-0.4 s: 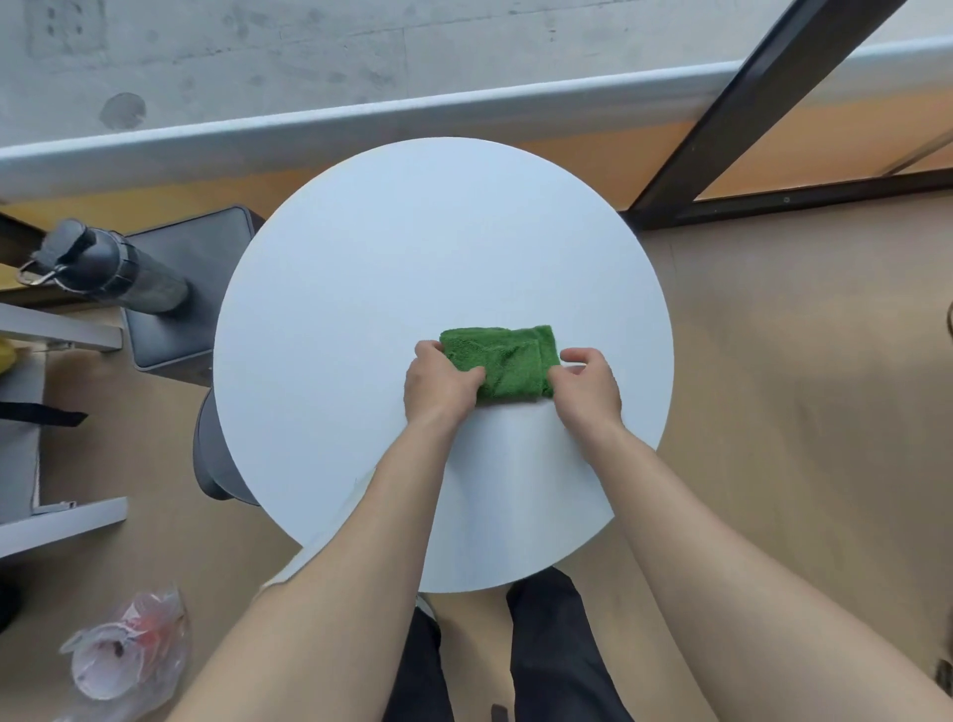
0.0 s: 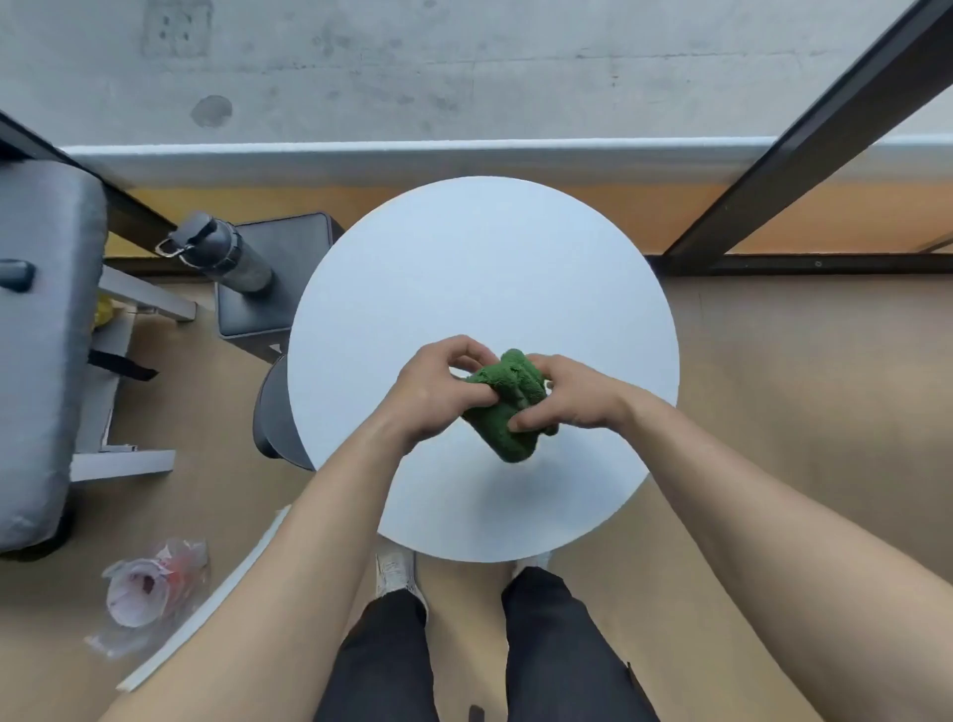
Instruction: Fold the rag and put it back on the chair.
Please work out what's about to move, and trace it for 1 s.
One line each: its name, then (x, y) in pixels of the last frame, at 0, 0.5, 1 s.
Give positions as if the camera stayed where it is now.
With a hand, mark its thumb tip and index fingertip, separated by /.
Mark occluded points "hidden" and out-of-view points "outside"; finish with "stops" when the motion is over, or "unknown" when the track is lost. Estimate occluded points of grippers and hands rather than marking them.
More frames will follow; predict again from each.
green folded rag: (508, 403) (199, 441) outside
left hand: (490, 399)/(497, 374) (146, 448)/(148, 437) outside
right hand: (512, 427)/(505, 399) (210, 439)/(228, 420) outside

